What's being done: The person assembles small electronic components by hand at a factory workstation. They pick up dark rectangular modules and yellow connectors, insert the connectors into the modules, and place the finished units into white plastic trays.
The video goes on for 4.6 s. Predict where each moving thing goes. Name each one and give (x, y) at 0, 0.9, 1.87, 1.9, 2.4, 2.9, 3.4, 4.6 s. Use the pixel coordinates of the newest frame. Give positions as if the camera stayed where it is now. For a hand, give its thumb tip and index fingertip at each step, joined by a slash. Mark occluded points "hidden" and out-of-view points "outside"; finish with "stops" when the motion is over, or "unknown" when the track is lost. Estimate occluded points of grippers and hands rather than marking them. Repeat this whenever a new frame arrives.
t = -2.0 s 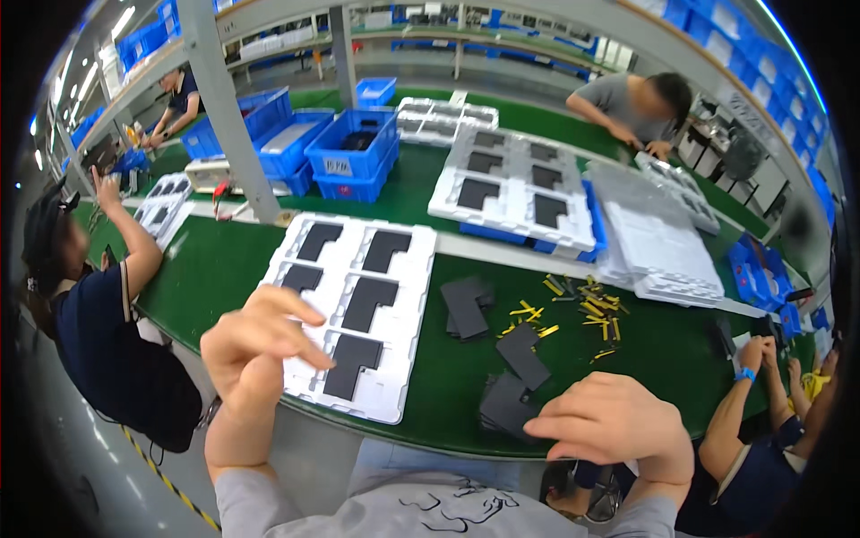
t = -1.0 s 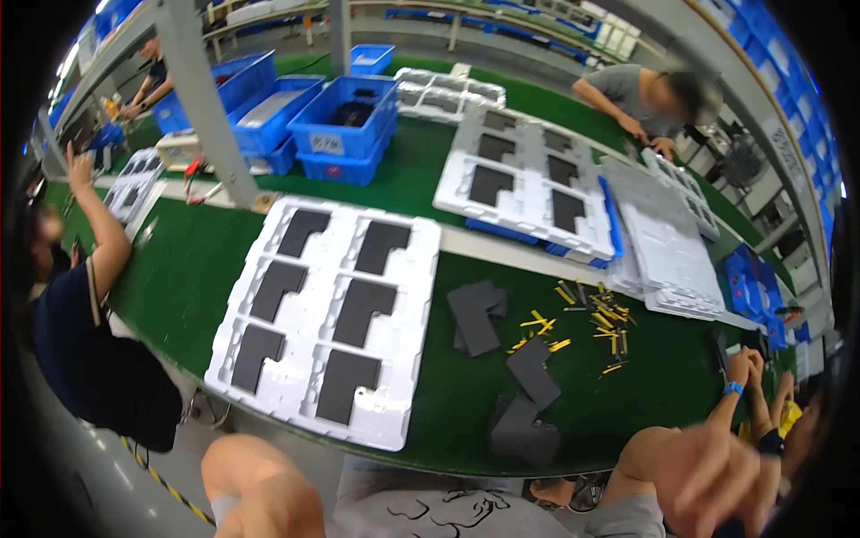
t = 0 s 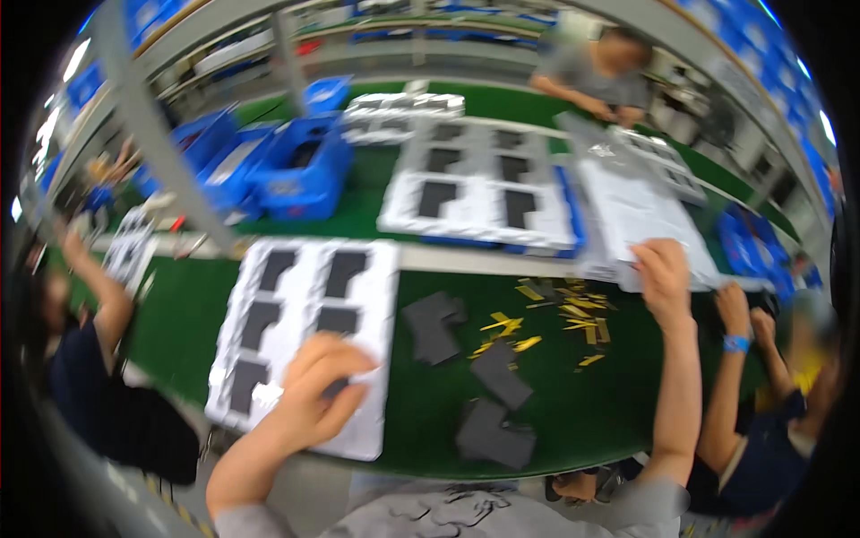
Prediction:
white plastic tray: (629, 199) (273, 375) (307, 340) (310, 341) (299, 338) (283, 327) (244, 351) (595, 210)
stack of white plastic trays: hidden (641, 226) (641, 226) (641, 226) (641, 226) (641, 226) (653, 231) (666, 193)
left hand: (360, 382)/(369, 366) (217, 455)/(219, 422) (218, 368)/(210, 342) (219, 368)/(211, 342) (210, 369)/(201, 344) (199, 375)/(178, 343) (149, 399)/(131, 362) (591, 213)/(577, 190)

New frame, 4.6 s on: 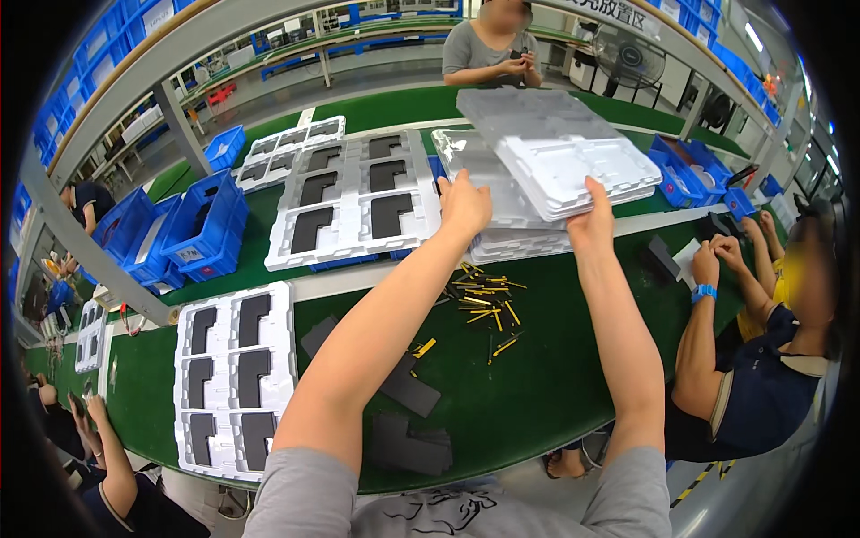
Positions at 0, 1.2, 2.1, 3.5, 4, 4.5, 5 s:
stack of white plastic trays: (558, 145) (530, 183) (509, 161) (366, 223) (392, 164) (544, 163) (525, 178)
left hand: (479, 192)/(462, 173) (446, 325)/(458, 303) (216, 423)/(210, 400) (180, 234)/(255, 211) (316, 214)/(316, 196) (355, 368)/(372, 339) (271, 468)/(274, 428)
right hand: (586, 177)/(588, 172) (546, 272)/(548, 281) (558, 205)/(557, 185) (538, 272)/(551, 264) (498, 256)/(471, 230) (631, 193)/(626, 172) (604, 203)/(604, 203)

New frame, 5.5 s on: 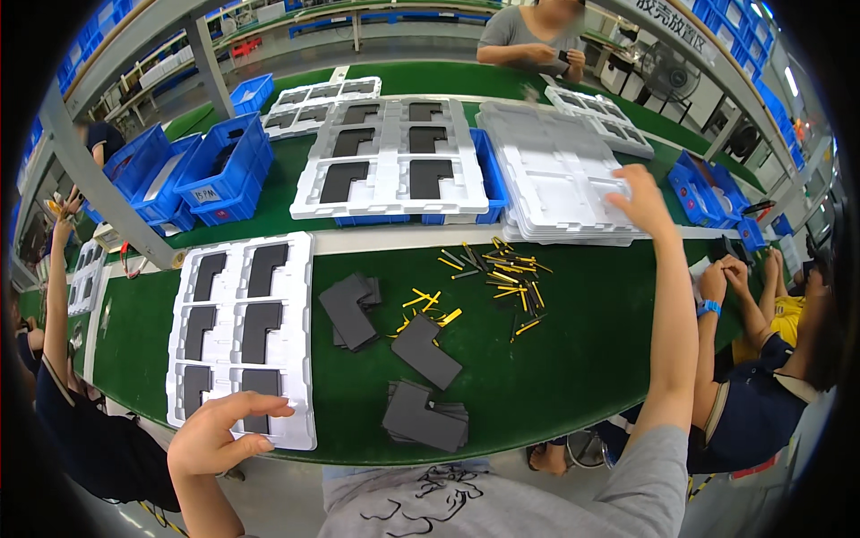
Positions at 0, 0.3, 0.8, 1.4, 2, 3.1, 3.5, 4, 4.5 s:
white plastic tray: (559, 161) (560, 165) (554, 153) (262, 266) (243, 345) stops
dark L-shaped module: (423, 417) (423, 417) (423, 417) (423, 417) (423, 417) (423, 417) (423, 417) (411, 397) (381, 330)
left hand: (276, 446)/(280, 403) (281, 447)/(286, 404) (285, 448)/(292, 406) (215, 349)/(193, 314) (173, 378)/(163, 352) (173, 347)/(164, 323) (396, 436)/(413, 368) (404, 411)/(405, 376) (372, 315)/(384, 302)
right hand: (612, 198)/(616, 176) (566, 235)/(564, 216) (574, 201)/(568, 188) (342, 396)/(300, 388) (425, 313)/(406, 293) (467, 276)/(465, 268) (473, 276)/(474, 268) (472, 273)/(474, 264) (442, 294)/(437, 287)

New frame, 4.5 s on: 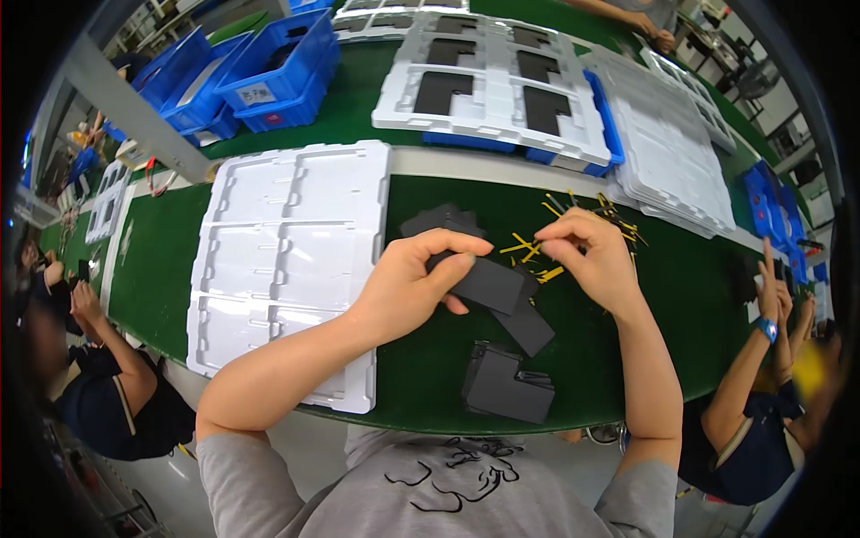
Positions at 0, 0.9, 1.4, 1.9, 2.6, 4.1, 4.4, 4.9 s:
dark L-shaped module: (481, 280) (495, 267) (495, 263) (499, 271) (489, 262) (341, 182) (342, 179) (344, 171)
thin yellow-black connector strip: (535, 243) (525, 233) (519, 227) (501, 234) (498, 218) hidden hidden hidden
left hand: (470, 258)/(484, 244) (497, 260)/(509, 232) (486, 255)/(476, 241) (486, 267)/(481, 249) (473, 246)/(478, 196) (327, 155)/(312, 150) (336, 142)/(324, 143) (345, 138)/(339, 140)
right hand: (546, 245)/(542, 236) (574, 192)/(570, 177) (527, 233)/(522, 221) (512, 240)/(508, 234) (527, 224)/(510, 233) (596, 256)/(591, 239) (569, 252)/(561, 243) (543, 229)/(534, 217)

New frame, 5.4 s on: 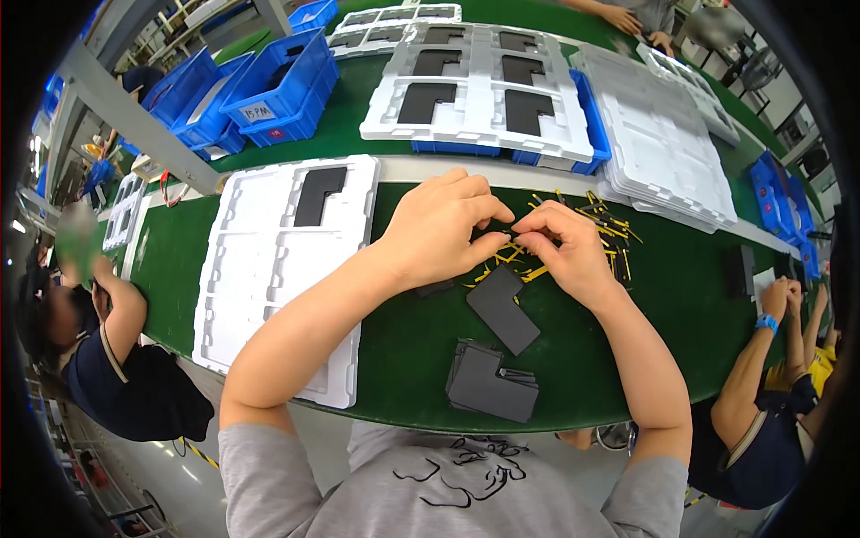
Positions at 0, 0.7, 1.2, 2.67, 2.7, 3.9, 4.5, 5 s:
dark L-shaped module: (501, 308) (501, 308) (510, 313) (517, 266) (517, 266) (479, 183) (249, 201) (251, 200)
thin yellow-black connector strip: (512, 234) (537, 207) (537, 207) (524, 225) (525, 225) (482, 130) hidden hidden
thin yellow-black connector strip: hidden hidden hidden hidden hidden hidden (546, 208) (527, 228)
left hand: (492, 238)/(497, 224) (488, 245)/(482, 240) (473, 319)/(509, 269) (516, 253)/(504, 238) (517, 254)/(504, 238) (457, 161)/(471, 116) (242, 183)/(235, 183) (277, 152)/(269, 145)
right hand: (522, 239)/(520, 230) (543, 216)/(542, 207) (546, 210)/(544, 202) (531, 229)/(529, 232) (532, 229)/(530, 233) (562, 230)/(566, 226) (560, 228)/(558, 217) (537, 240)/(532, 230)

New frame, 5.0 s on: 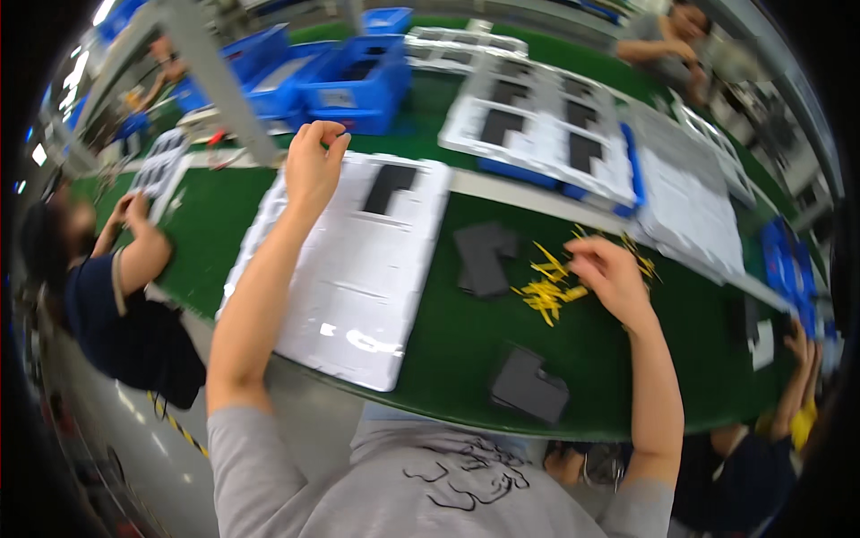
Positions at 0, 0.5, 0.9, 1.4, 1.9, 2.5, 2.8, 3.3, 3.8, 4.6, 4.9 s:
dark L-shaped module: (529, 386) (529, 386) (529, 386) (531, 373) (536, 290) (536, 294) (536, 294) (528, 286) (533, 294) (276, 238) (294, 229)
thin yellow-black connector strip: (568, 252) (548, 269) (583, 237) (580, 231) (549, 251) (549, 250) (551, 252) (547, 249) (554, 260) hidden hidden
left hand: (345, 139)/(339, 131) (535, 276)/(534, 272) (531, 305)/(537, 286) (508, 378)/(533, 346) (535, 286)/(528, 273) (536, 288)/(529, 272) (533, 287)/(531, 272) (524, 262)/(531, 236) (527, 276)/(546, 240) (273, 215)/(266, 212) (284, 212)/(275, 203)
right hand: (575, 265)/(571, 256) (558, 279)/(558, 272) (592, 251)/(588, 240) (581, 256)/(574, 241) (560, 270)/(557, 263) (554, 274)/(552, 269) (558, 268)/(557, 278) (561, 268)/(556, 264) (565, 253)/(551, 272) (593, 250)/(602, 249) (588, 252)/(596, 247)

